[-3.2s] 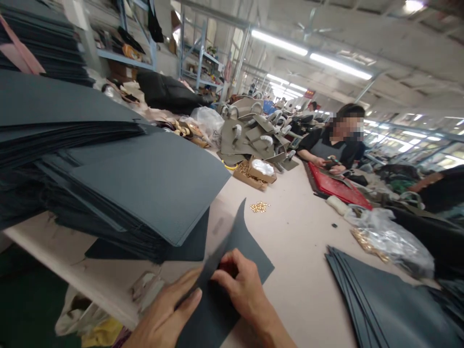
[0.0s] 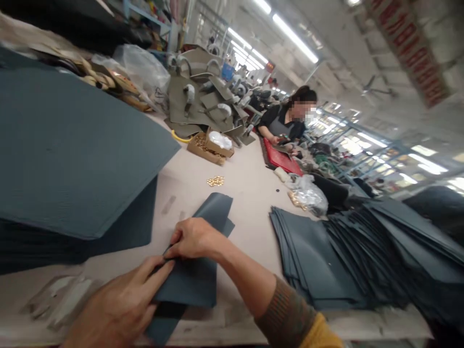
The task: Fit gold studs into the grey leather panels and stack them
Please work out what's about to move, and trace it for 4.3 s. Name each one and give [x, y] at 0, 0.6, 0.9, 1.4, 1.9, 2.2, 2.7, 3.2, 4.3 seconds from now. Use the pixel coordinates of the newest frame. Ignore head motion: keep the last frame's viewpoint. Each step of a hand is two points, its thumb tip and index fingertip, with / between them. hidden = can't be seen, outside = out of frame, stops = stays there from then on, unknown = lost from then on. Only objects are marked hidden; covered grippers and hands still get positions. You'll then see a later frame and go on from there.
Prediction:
grey leather panel: [197, 268] [283, 269] [285, 268] [288, 266] stops
grey leather panel: [76, 153] [76, 153] [76, 153] [76, 153] [76, 153] [76, 153] [76, 153] [131, 269] [175, 284]
handful of gold studs: hidden hidden [204, 289] [190, 296] [161, 298] [148, 293] [37, 308] hidden hidden
right hand: [167, 260]/[174, 252] [283, 239]/[282, 214] unknown

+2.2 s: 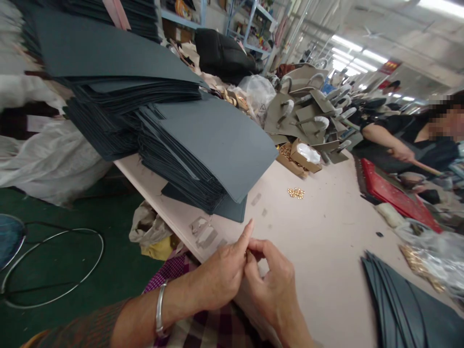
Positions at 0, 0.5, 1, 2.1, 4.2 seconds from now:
grey leather panel: [222, 143] [222, 143] [248, 231] [261, 260] [274, 242]
handful of gold studs: [246, 255] [207, 226] hidden hidden hidden
left hand: [243, 262]/[249, 223] [225, 219]/[228, 207] [229, 221]/[230, 223] [252, 232]/[251, 234] [226, 258]/[252, 239]
right hand: [251, 256]/[243, 252] [249, 221]/[238, 221] [264, 294]/[259, 304] [255, 249]/[260, 251] [301, 199]/[297, 198]

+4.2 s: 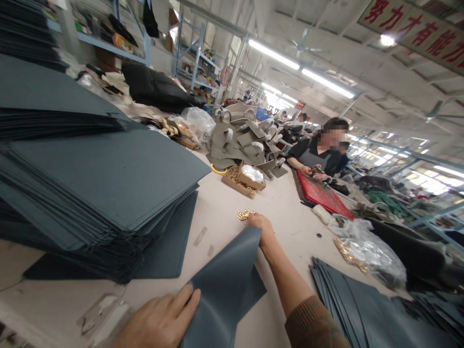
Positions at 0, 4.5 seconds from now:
grey leather panel: [223, 288] outside
left hand: [155, 346]/[197, 294] outside
right hand: [252, 221]/[248, 221] outside

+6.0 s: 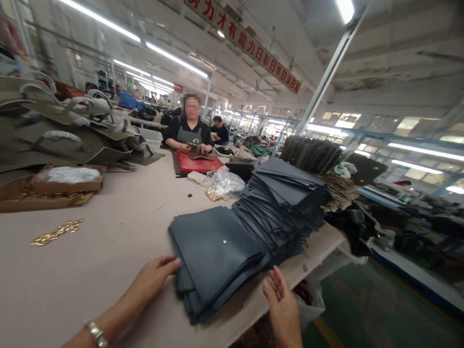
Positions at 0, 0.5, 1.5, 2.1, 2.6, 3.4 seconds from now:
grey leather panel: [216, 246] [216, 246] [216, 246] [221, 257] [222, 256] [219, 246]
gold stud: [225, 242] [225, 242] [225, 242] [228, 255] [228, 254] [227, 242]
left hand: [180, 261]/[180, 264] [188, 260]/[180, 270] [201, 217]/[194, 215] [209, 219]/[201, 219] stops
right hand: [264, 281]/[272, 270] [248, 276]/[257, 267] [246, 282]/[246, 279] [245, 276]/[246, 274] [252, 278]/[248, 278] [231, 256]/[232, 256]

